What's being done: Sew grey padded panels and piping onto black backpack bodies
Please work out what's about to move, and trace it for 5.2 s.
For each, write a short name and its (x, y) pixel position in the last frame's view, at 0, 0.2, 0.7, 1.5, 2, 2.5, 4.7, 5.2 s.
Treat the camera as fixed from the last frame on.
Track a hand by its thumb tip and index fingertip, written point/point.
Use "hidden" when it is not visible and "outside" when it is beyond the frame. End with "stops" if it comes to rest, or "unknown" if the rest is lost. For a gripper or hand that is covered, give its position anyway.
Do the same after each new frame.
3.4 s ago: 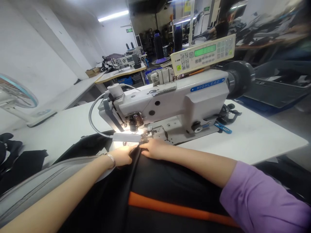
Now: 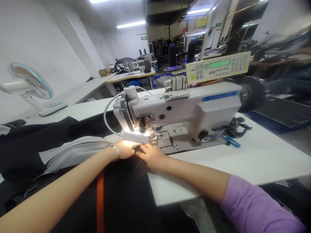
black backpack body with orange stripe and grey-lined panel: (100, 178) (99, 175) (101, 173) (101, 169) (101, 168) (90, 179) (83, 184) (77, 171)
left hand: (132, 150)/(139, 145) (134, 154)/(140, 150) (135, 153)/(141, 148) (138, 148)/(140, 146) (94, 145)/(102, 143) (121, 191)/(131, 195) (22, 224)/(30, 205) outside
right hand: (144, 162)/(137, 153) (143, 163)/(139, 157) (142, 166)/(138, 158) (142, 166)/(136, 154) (141, 196)/(132, 189) (135, 210)/(133, 204) (107, 158)/(93, 153) (95, 143)/(101, 145)

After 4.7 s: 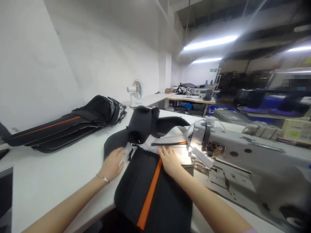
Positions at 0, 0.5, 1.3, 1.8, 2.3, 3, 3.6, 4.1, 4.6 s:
black backpack body with orange stripe and grey-lined panel: (148, 165) (151, 155) (144, 171) (154, 166) (153, 159) (157, 159) (163, 159) (166, 156) (163, 151)
left hand: (123, 164)/(126, 156) (92, 130)/(96, 128) (163, 184)/(173, 166) (161, 149)/(166, 144) (172, 178)/(177, 178) (174, 184)/(181, 187) (180, 178)/(180, 183) (181, 177)/(180, 180) (186, 172)/(184, 174)
right hand: (166, 158)/(159, 149) (166, 144)/(166, 147) (174, 190)/(173, 170) outside/(168, 214) (154, 224)/(153, 214) outside (167, 212)/(166, 217) (172, 197)/(168, 202) (172, 190)/(168, 192)

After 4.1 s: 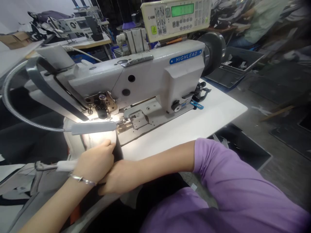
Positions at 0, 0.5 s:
black backpack body with orange stripe and grey-lined panel: (53, 165) (41, 165)
left hand: (108, 154)/(110, 156) (109, 144)/(112, 144)
right hand: (106, 187)/(108, 192) (103, 179)/(104, 182)

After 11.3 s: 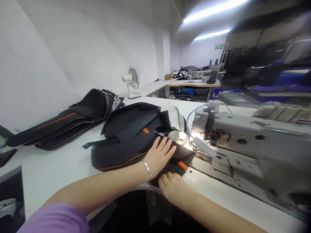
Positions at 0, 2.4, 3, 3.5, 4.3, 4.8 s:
black backpack body with orange stripe and grey-lined panel: (138, 142) (146, 144) (149, 147) (152, 147) (154, 145) (139, 139)
left hand: (169, 159)/(176, 147) (174, 174)/(179, 176) (173, 169)/(186, 170) (174, 167)/(188, 171) (187, 169)/(193, 172) (188, 149)/(189, 148)
right hand: (163, 186)/(162, 184) (169, 181)/(172, 175) (173, 200)/(173, 203) (176, 198)/(176, 202) (182, 189)/(183, 182) (184, 186)/(181, 172)

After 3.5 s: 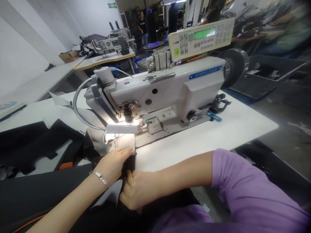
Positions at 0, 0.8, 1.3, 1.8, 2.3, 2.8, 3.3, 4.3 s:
black backpack body with orange stripe and grey-lined panel: (56, 178) (55, 174) (29, 184) (23, 187) (23, 181) (41, 177) (55, 174) (66, 159)
left hand: (116, 164)/(133, 152) (127, 155)/(135, 151) (123, 132)/(125, 131) (125, 137)/(126, 136) (118, 128)/(117, 125) (118, 168)/(128, 154) (116, 162)/(131, 149) (125, 150)/(132, 143)
right hand: (127, 192)/(130, 193) (131, 176)/(129, 168) (133, 170)/(125, 161) (134, 162)/(129, 161) (132, 163)/(129, 162) (131, 166)/(130, 162) (131, 181)/(132, 180) (133, 164)/(133, 165)

